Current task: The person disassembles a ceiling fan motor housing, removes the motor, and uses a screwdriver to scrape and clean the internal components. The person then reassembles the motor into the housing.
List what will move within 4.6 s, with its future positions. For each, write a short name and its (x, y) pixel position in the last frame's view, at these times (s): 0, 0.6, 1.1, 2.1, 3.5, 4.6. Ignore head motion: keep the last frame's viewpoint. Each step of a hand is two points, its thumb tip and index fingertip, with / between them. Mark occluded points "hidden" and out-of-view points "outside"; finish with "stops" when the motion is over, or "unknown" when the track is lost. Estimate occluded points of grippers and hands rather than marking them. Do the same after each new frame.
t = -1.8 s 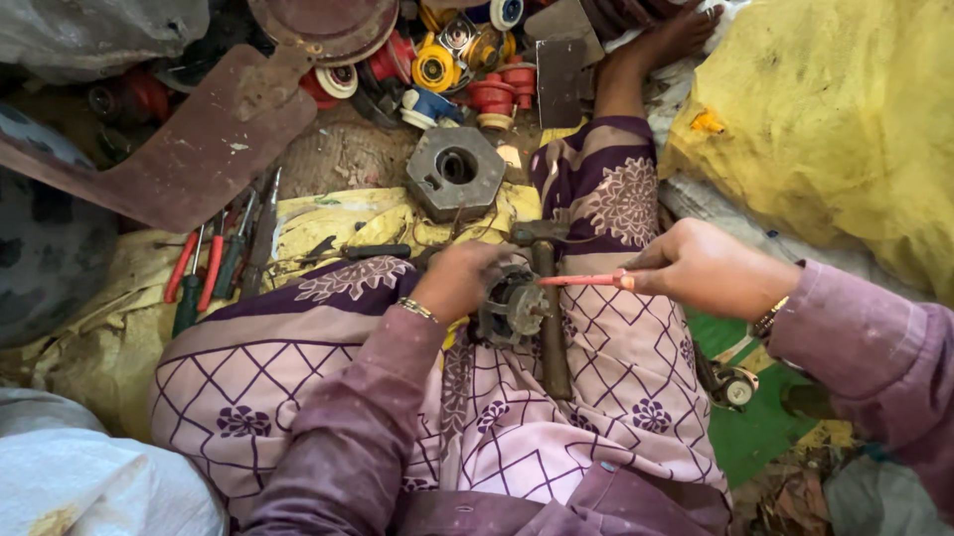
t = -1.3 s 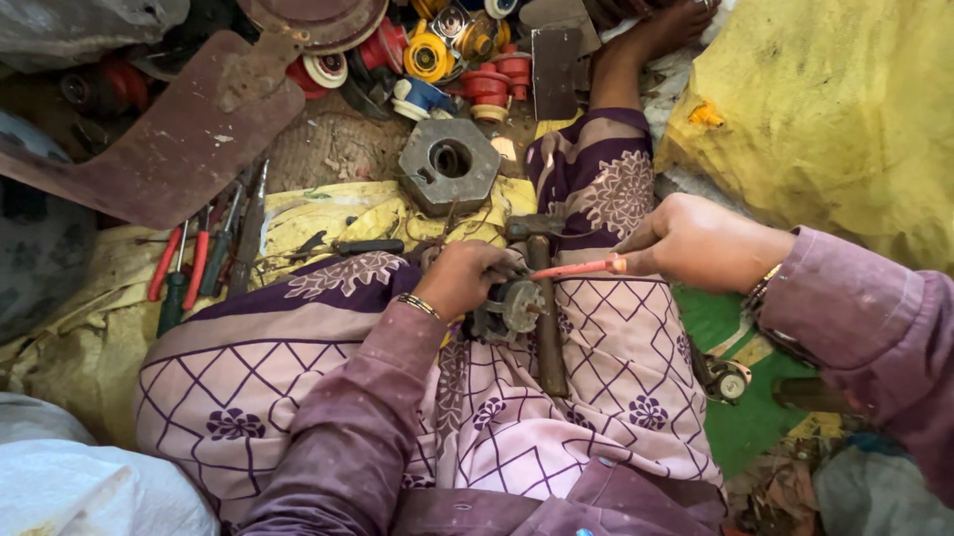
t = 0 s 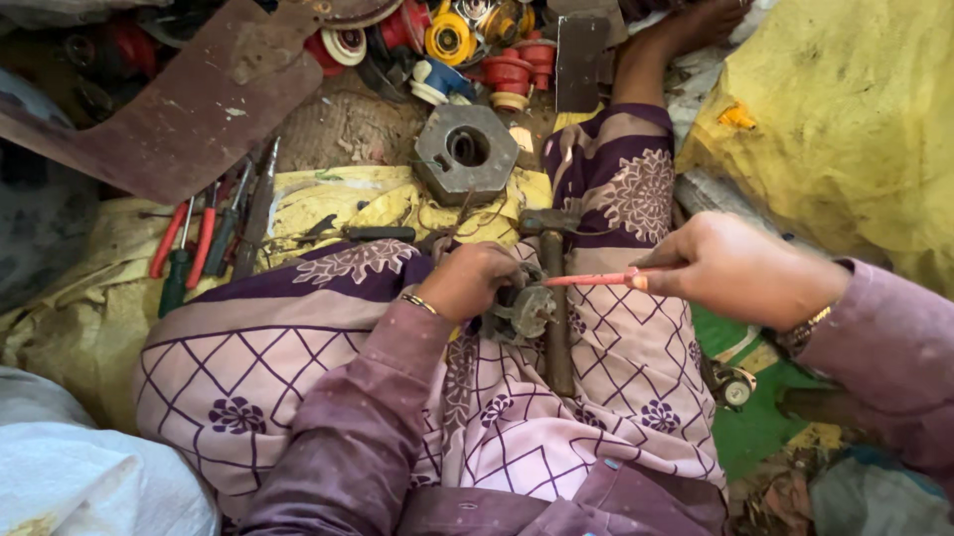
long red-orange screwdriver: (620, 278) (613, 279) (624, 303) (609, 294) (643, 285) (632, 300)
left hand: (503, 283)/(516, 280) (507, 282)/(520, 273) (502, 281)/(519, 269) (511, 282)/(518, 272) (518, 284)/(507, 261) (517, 284)/(509, 261)
right hand: (631, 284)/(644, 275) (621, 286)/(639, 278) (653, 318)/(658, 303) (623, 304)/(642, 298) (685, 305)/(683, 284) (675, 329)/(663, 290)

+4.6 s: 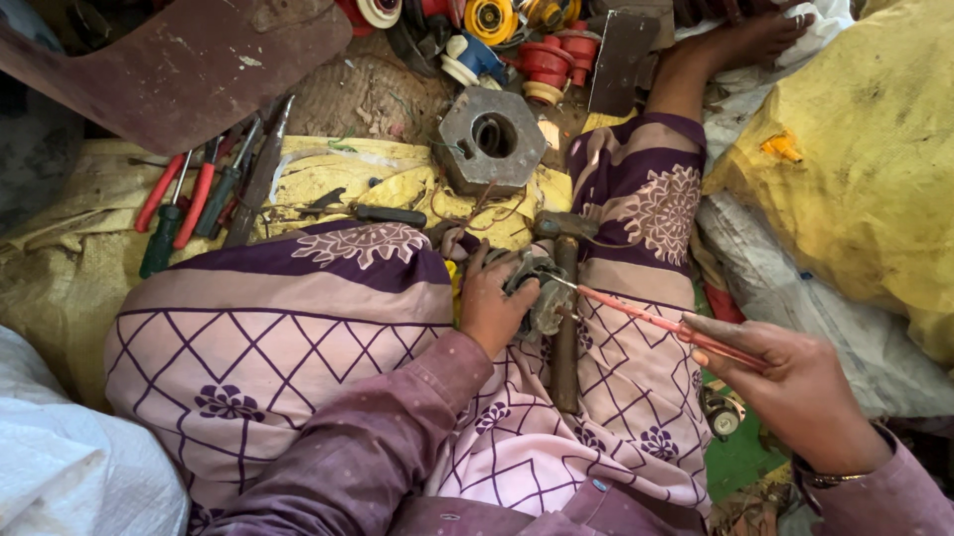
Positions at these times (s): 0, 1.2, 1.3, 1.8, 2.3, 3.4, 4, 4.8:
long red-orange screwdriver: (659, 323) (647, 336) (645, 330) (693, 310) (672, 358) (673, 301) (665, 306) (656, 302)
left hand: (535, 285)/(528, 259) (536, 286)/(526, 259) (535, 287)/(528, 261) (538, 288)/(529, 261) (533, 278)/(522, 262) (518, 260)/(538, 247) (532, 264)/(566, 244) (517, 267)/(547, 258)
right hand: (702, 360)/(693, 318) (693, 357)/(685, 355) (686, 360)/(689, 335) (727, 363)/(740, 332) (692, 398)/(709, 370) (705, 352)/(714, 327) (671, 344)/(688, 328) (667, 341)/(680, 325)

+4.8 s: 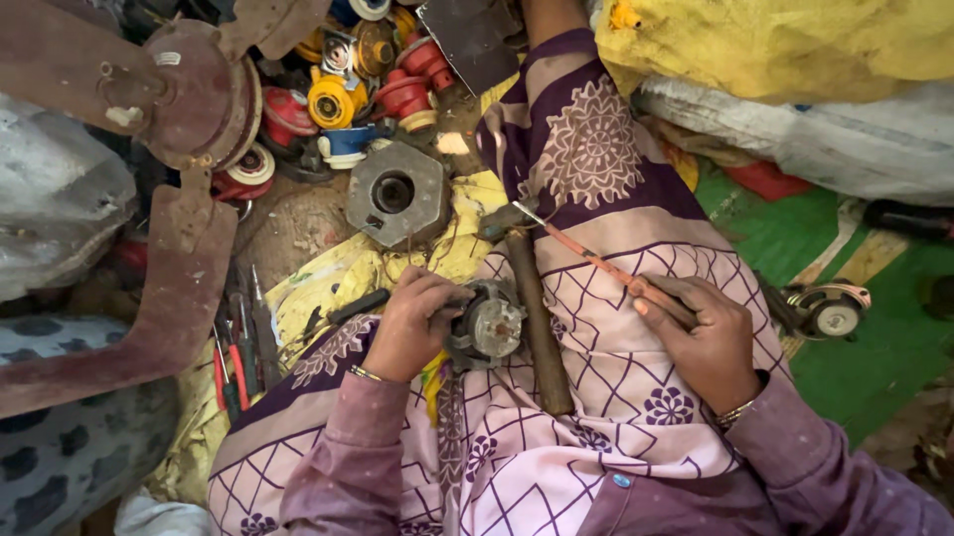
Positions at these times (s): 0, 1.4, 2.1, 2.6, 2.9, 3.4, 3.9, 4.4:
long red-orange screwdriver: (608, 268) (611, 272) (612, 276) (612, 275) (612, 275) (612, 274) (610, 266) (627, 257)
grey metal motor with housing: (486, 323) (485, 329) (485, 330) (486, 328) (488, 329) (486, 329) (489, 317) (417, 301)
left hand: (448, 314)/(466, 294) (445, 320)/(468, 310) (450, 323)/(468, 300) (449, 322)/(460, 295) (445, 323)/(470, 295) (442, 331)/(469, 312) (519, 341)/(522, 311) (388, 291)/(384, 271)
right hand: (639, 304)/(650, 277) (643, 310)/(654, 282) (642, 312)/(650, 287) (643, 312)/(653, 284) (646, 313)/(653, 286) (647, 312)/(653, 285) (645, 303)/(656, 278) (662, 295)/(670, 268)

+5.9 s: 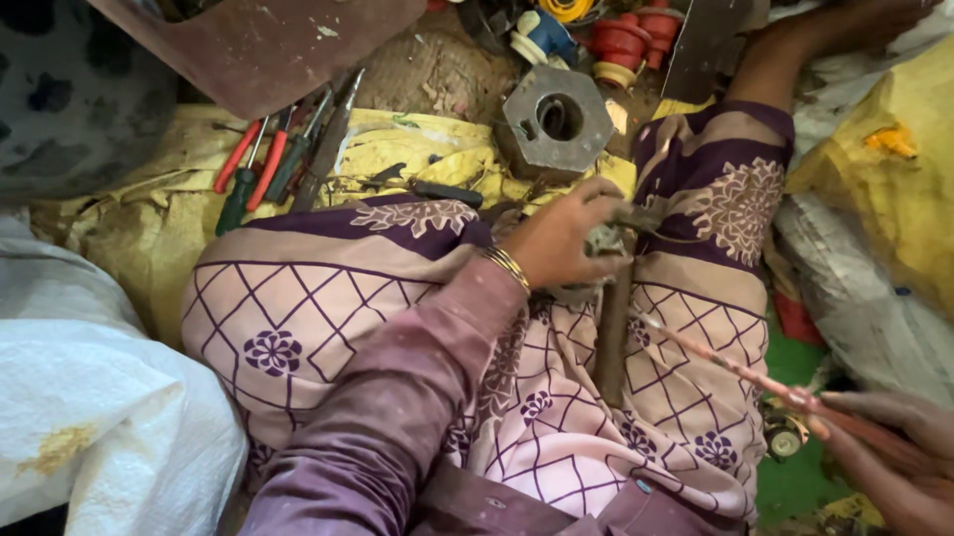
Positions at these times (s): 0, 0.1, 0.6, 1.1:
long red-orange screwdriver: (768, 384) (813, 396) (823, 373) (909, 377)
grey metal motor with housing: (599, 246) (598, 265) (559, 252) (578, 308)
left hand: (622, 265)/(626, 215) (624, 274)/(628, 239) (575, 196)/(566, 190) (616, 219)/(604, 234)
right hand: (816, 405)/(843, 375) (822, 410)/(849, 380) (840, 433)/(859, 385) outside

